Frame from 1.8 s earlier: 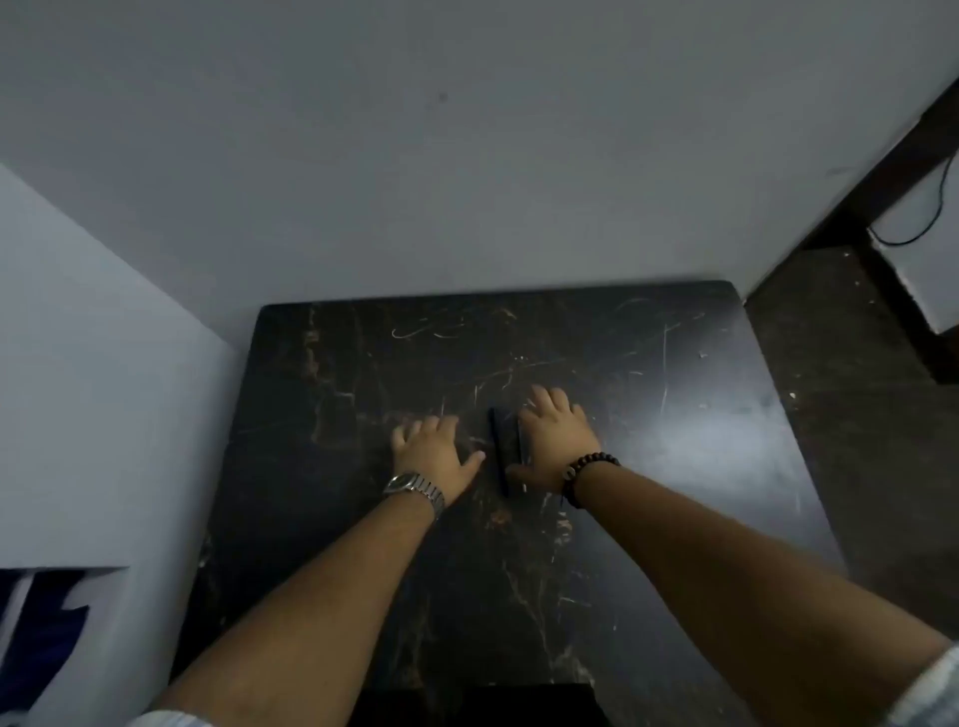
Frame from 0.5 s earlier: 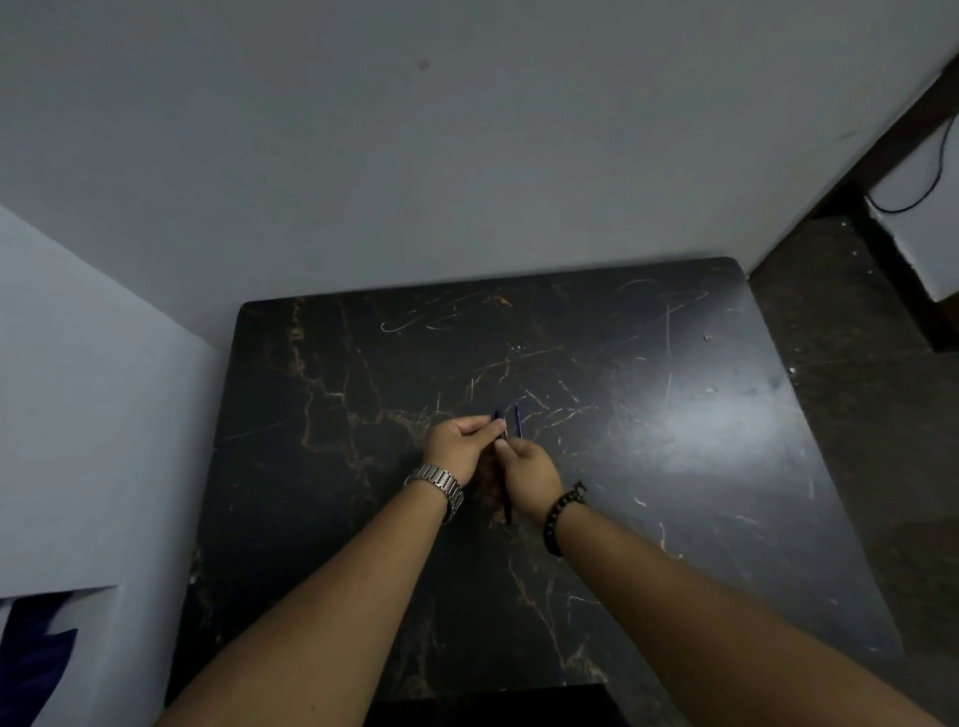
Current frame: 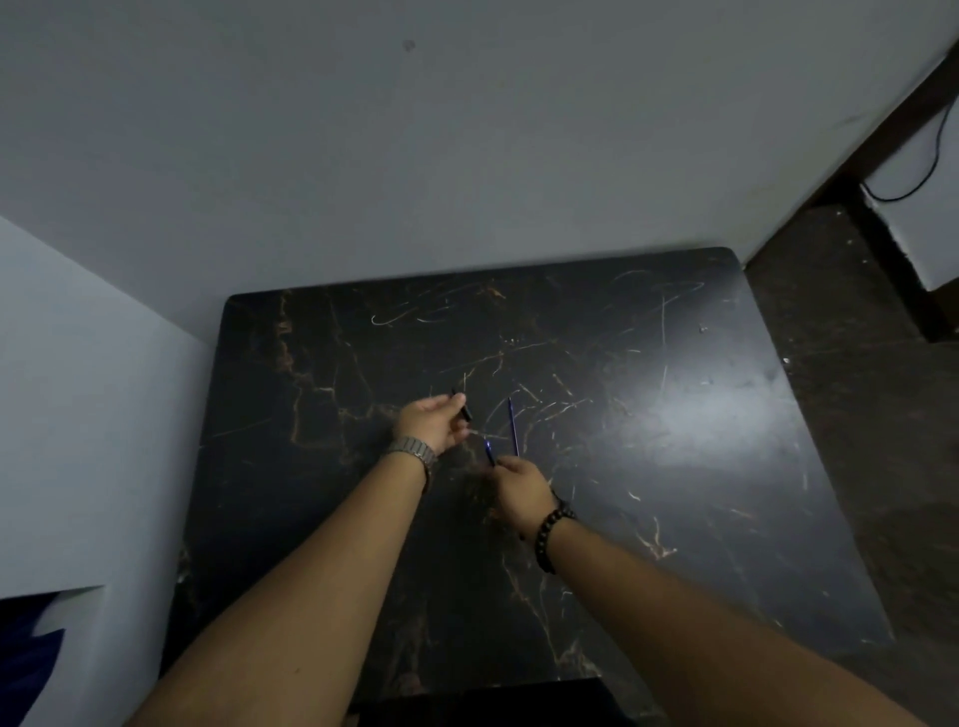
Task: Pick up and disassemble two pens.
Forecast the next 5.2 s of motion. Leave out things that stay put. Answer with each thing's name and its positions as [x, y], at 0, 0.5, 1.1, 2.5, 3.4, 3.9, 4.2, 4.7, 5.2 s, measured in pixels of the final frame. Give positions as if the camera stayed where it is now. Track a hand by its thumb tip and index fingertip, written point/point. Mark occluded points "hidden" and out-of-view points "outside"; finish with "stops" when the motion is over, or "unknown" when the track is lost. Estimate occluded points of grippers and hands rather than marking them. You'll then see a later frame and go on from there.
black pen barrel: [496, 486] [512, 533] [492, 528] [503, 514] [506, 514] [511, 525] [515, 530] [514, 530] [517, 547]
dark blue pen cap: [463, 409] [460, 438] stops
blue-tipped pen grip section: [489, 451] [498, 486] [486, 483] [497, 474] [501, 468] [443, 429] [459, 486] [468, 487] [468, 487]
thin blue ink cartridge: hidden hidden hidden hidden hidden [493, 474] [496, 480] [499, 473] [430, 451]
left hand: [465, 402]/[458, 401] [467, 422]/[455, 427] [481, 474]/[495, 465] [491, 461]/[501, 450] [491, 457]/[497, 446] [445, 425]/[441, 423] [464, 473]/[454, 474] [496, 482]/[505, 471] [427, 431]/[425, 432]
right hand: [491, 472]/[475, 478] [505, 515]/[494, 502] [492, 505]/[481, 504] [493, 489]/[498, 483] [497, 491]/[505, 484] [497, 504]/[502, 498] [498, 509]/[504, 504] [503, 505]/[504, 499] [501, 528]/[503, 523]

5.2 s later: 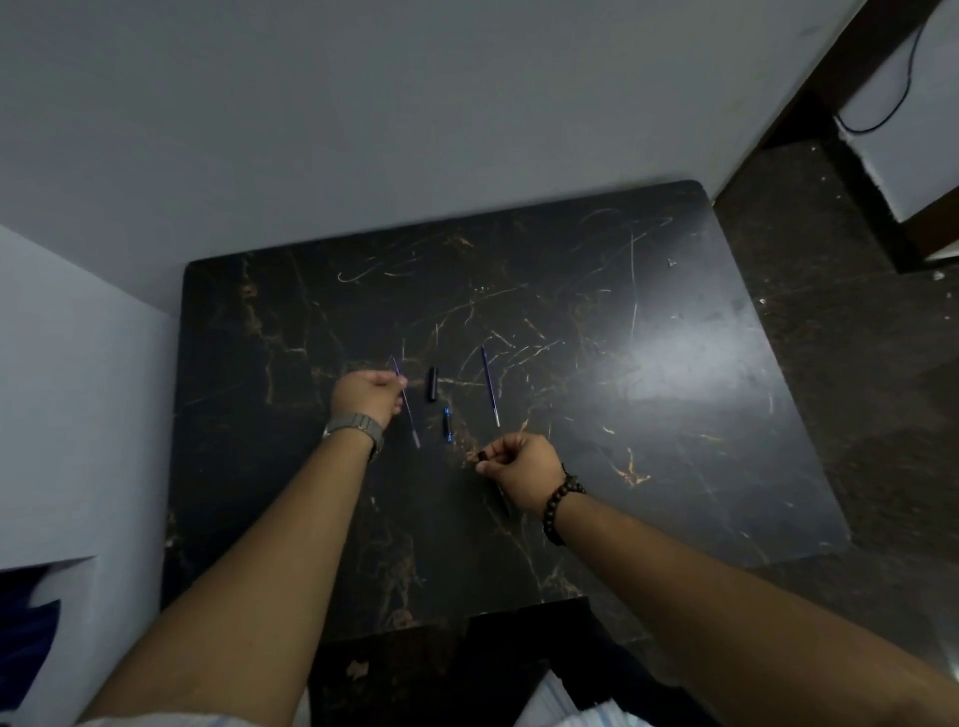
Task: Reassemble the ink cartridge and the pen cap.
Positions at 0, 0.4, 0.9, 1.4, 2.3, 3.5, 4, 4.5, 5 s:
black pen barrel: [496, 484] [500, 478] [485, 446] [453, 458] [475, 433] [484, 431] [475, 431] [433, 443] [423, 453]
thin blue ink cartridge: [406, 402] [414, 421] stops
thin blue ink cartridge: [490, 387] [490, 387] [490, 387] [484, 373] [510, 359] [496, 359] [479, 397] [428, 403] [418, 419]
left hand: [402, 382]/[400, 384] [420, 402]/[414, 400] [495, 471]/[488, 454] [458, 479]/[447, 467] [478, 453]/[474, 438] [486, 451]/[483, 435] [477, 448]/[474, 431] [438, 459]/[431, 445] [429, 468]/[421, 455]
right hand: [479, 468]/[481, 463] [483, 456]/[484, 451] [478, 434]/[488, 429] [499, 390]/[509, 395] [507, 376]/[502, 379] [496, 381]/[492, 378] [477, 382]/[484, 354] [444, 414]/[458, 421] [450, 414]/[466, 416]

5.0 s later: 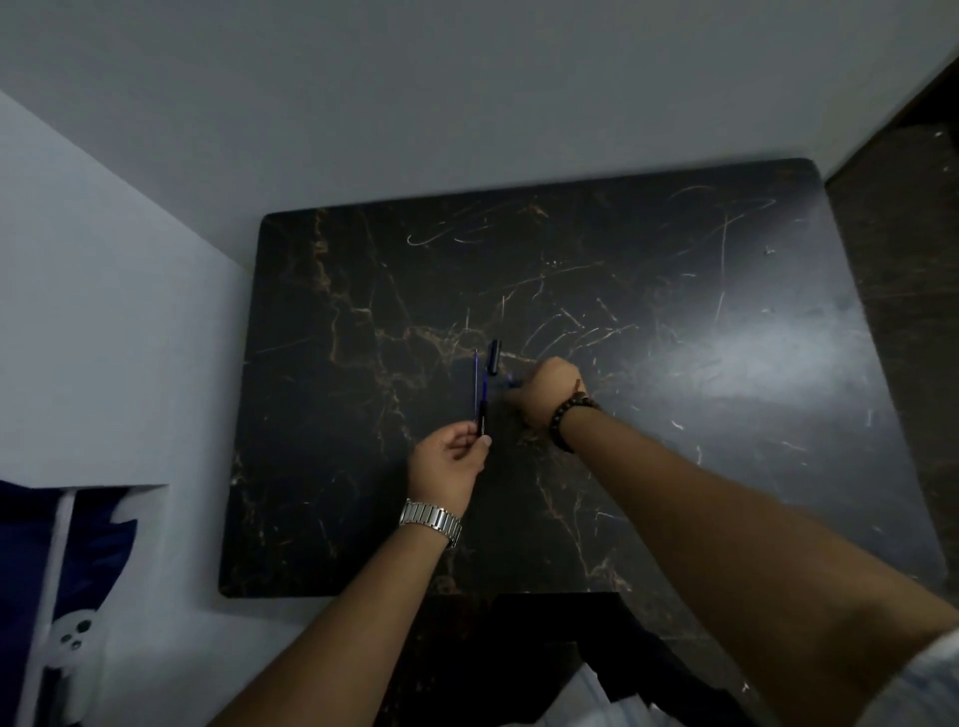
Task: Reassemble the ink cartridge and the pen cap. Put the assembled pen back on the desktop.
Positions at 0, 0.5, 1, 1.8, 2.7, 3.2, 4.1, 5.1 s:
black pen barrel: [481, 426] [518, 425] [530, 429] [542, 424] [546, 419] [548, 420] [552, 430] [499, 436]
blue-tipped pen grip section: [512, 384] [558, 348] [558, 367] [563, 379] [562, 374] [562, 372] [563, 384] [501, 395]
thin blue ink cartridge: [484, 391] [533, 383] [543, 392] hidden hidden hidden hidden hidden
left hand: [486, 442]/[480, 428] [518, 446]/[511, 428] [528, 451]/[524, 432] [538, 444]/[535, 424] [545, 438]/[541, 418] [548, 436]/[544, 418] [552, 447]/[551, 428] [502, 461]/[497, 447]
right hand: [510, 390]/[527, 394] [549, 361]/[545, 361] [558, 379]/[553, 377] [557, 394]/[562, 394] [553, 388]/[560, 375] [552, 386]/[563, 371] [556, 393]/[561, 382] [513, 348]/[514, 342]

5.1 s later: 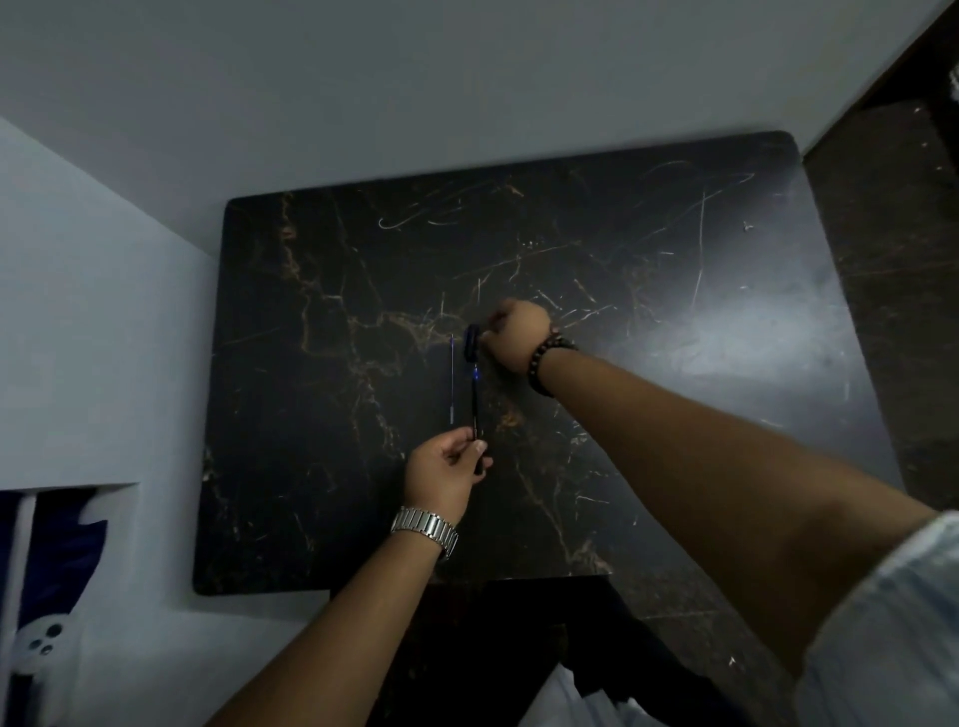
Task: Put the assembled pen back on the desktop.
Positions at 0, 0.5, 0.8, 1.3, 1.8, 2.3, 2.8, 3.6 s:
black pen barrel: [477, 423] [467, 416] [483, 413] [501, 410] [519, 389] [522, 378] [515, 379] [538, 379]
dark blue pen cap: [470, 342] [474, 334] [503, 338] [514, 347] [529, 331] [530, 325] [518, 321] [543, 318]
left hand: [480, 448]/[475, 433] [469, 440]/[469, 427] [482, 437]/[478, 423] [497, 435]/[493, 416] [516, 407]/[517, 391] [523, 396]/[522, 383] [466, 378]/[453, 384] [481, 364]/[464, 381]
right hand: [489, 332]/[491, 326] [479, 334]/[491, 329] [511, 327]/[507, 331] [509, 345]/[507, 347] [526, 330]/[518, 334] [521, 364]/[522, 357] [509, 358]/[515, 350] [531, 357]/[539, 350]

